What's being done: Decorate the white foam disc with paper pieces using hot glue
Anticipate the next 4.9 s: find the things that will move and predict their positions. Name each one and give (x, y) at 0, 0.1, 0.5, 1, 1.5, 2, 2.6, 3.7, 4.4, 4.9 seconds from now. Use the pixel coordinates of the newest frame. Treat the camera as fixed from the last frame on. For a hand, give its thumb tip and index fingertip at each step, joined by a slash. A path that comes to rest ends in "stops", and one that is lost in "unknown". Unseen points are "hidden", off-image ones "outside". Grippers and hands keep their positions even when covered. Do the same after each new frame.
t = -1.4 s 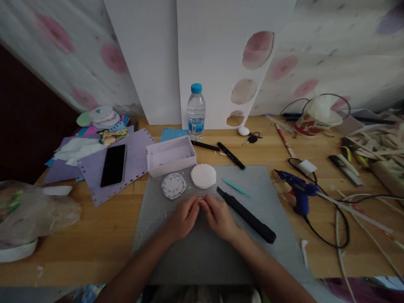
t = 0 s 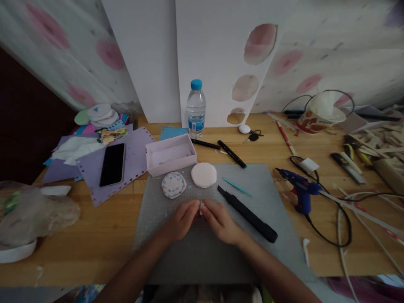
left hand: (197, 204)/(198, 216) (199, 203)/(198, 218) (198, 197)/(193, 215) (201, 200)/(195, 212) (193, 204)/(200, 203) (197, 207)/(196, 218) (198, 208)/(197, 218) (202, 211)/(200, 218) (199, 207)/(206, 199) (202, 209)/(201, 212)

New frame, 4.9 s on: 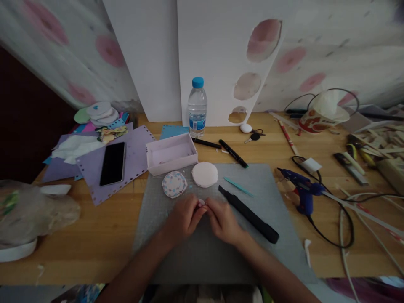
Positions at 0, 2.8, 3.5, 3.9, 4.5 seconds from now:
black utility knife: (249, 215) (249, 215) (237, 213) stops
small white and pink craft piece: (201, 203) (90, 238) (194, 205) (197, 206) (192, 210)
left hand: (203, 209)/(202, 212) (103, 236)/(108, 230) (193, 209)/(189, 205) (198, 209)/(201, 204) (194, 212)/(197, 213)
right hand: (205, 209)/(207, 217) (190, 248)/(174, 243) (237, 220)/(234, 208) stops

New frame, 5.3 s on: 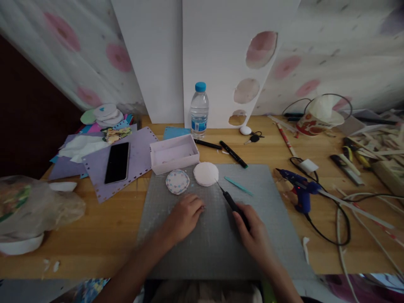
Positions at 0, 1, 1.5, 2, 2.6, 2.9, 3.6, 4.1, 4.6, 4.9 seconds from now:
black utility knife: (239, 213) (238, 212) (238, 210) (239, 211) (225, 220) (224, 223) (220, 224) stops
small white and pink craft piece: (202, 208) (206, 207) (205, 199) (200, 199) stops
left hand: (201, 207)/(205, 211) (210, 213)/(208, 204) (205, 204)/(206, 203) (200, 202)/(202, 202) (199, 199)/(200, 198) (201, 199)/(200, 198) (201, 200)/(203, 201) (199, 199)/(202, 200) stops
right hand: (235, 214)/(232, 207) (233, 211)/(230, 206) (234, 210)/(230, 206) (235, 212)/(232, 207) (226, 228)/(222, 213) (225, 231)/(221, 216) (222, 232)/(217, 214) (220, 231)/(214, 213) (219, 230)/(213, 213) (221, 232)/(216, 217)

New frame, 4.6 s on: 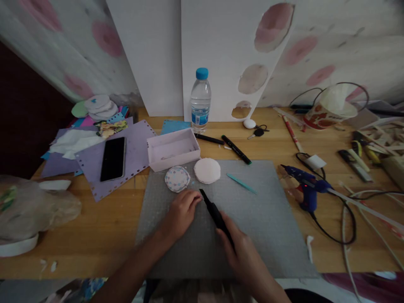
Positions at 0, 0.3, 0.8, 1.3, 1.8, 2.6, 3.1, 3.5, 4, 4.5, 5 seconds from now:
black utility knife: (221, 223) (222, 224) (220, 224) (218, 221) (254, 223) (251, 213) stops
small white and pink craft piece: (200, 197) (198, 197) (198, 197) (200, 198) (190, 195) (210, 227) (209, 236) (209, 238) (205, 231) (204, 225) (201, 220)
left hand: (200, 198)/(203, 199) (199, 196)/(201, 197) (198, 196)/(201, 196) (199, 197)/(202, 197) (189, 198)/(190, 197) (200, 231)/(199, 232) (206, 235)/(206, 253) (206, 234)/(207, 259) (203, 221)/(204, 241) (201, 221)/(207, 235) (201, 212)/(201, 230)
right hand: (221, 230)/(214, 212) (223, 233)/(218, 216) (221, 232)/(216, 215) (220, 228)/(215, 212) (252, 235)/(248, 213) (209, 236)/(209, 252) (207, 250)/(211, 267) (208, 247)/(217, 273) (202, 236)/(206, 242) (204, 230)/(210, 245) (199, 230)/(204, 236)

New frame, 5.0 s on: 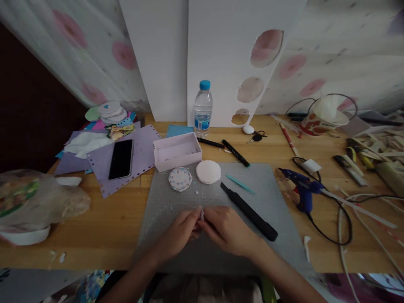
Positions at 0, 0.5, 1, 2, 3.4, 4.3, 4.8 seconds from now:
small white and pink craft piece: (202, 215) (203, 214) (201, 199) (203, 195) (204, 198) (202, 193) (203, 193)
left hand: (203, 206)/(202, 225) (205, 217)/(203, 233) (201, 197)/(198, 215) (204, 198)/(202, 207) (202, 202)/(201, 205) (202, 196)/(198, 203) (201, 198)/(203, 192)
right hand: (201, 223)/(205, 229) (203, 224)/(211, 238) (201, 203)/(203, 221) (203, 205)/(205, 211) (204, 202)/(209, 210) (202, 200)/(203, 207) (199, 198)/(202, 197)

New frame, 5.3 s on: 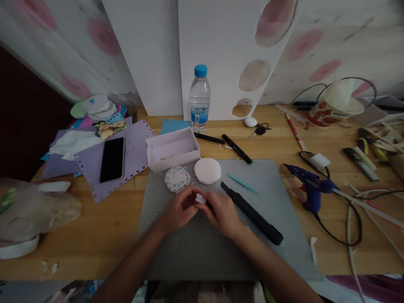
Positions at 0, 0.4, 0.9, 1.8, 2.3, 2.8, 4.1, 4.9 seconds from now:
small white and pink craft piece: (200, 199) (199, 201) (199, 196) (200, 197) (216, 190) (224, 186) hidden (215, 197)
left hand: (201, 204)/(202, 198) (197, 194)/(197, 208) (196, 193)/(195, 207) (200, 202)/(203, 204) (193, 202)/(197, 208) (203, 200)/(202, 196) (112, 279)/(125, 262) (215, 200)/(214, 195)
right hand: (199, 205)/(200, 202) (198, 205)/(199, 201) (200, 199)/(203, 206) (202, 191)/(210, 208) (214, 186)/(224, 202) (226, 182)/(231, 199) (206, 197)/(201, 198) (217, 199)/(215, 197)

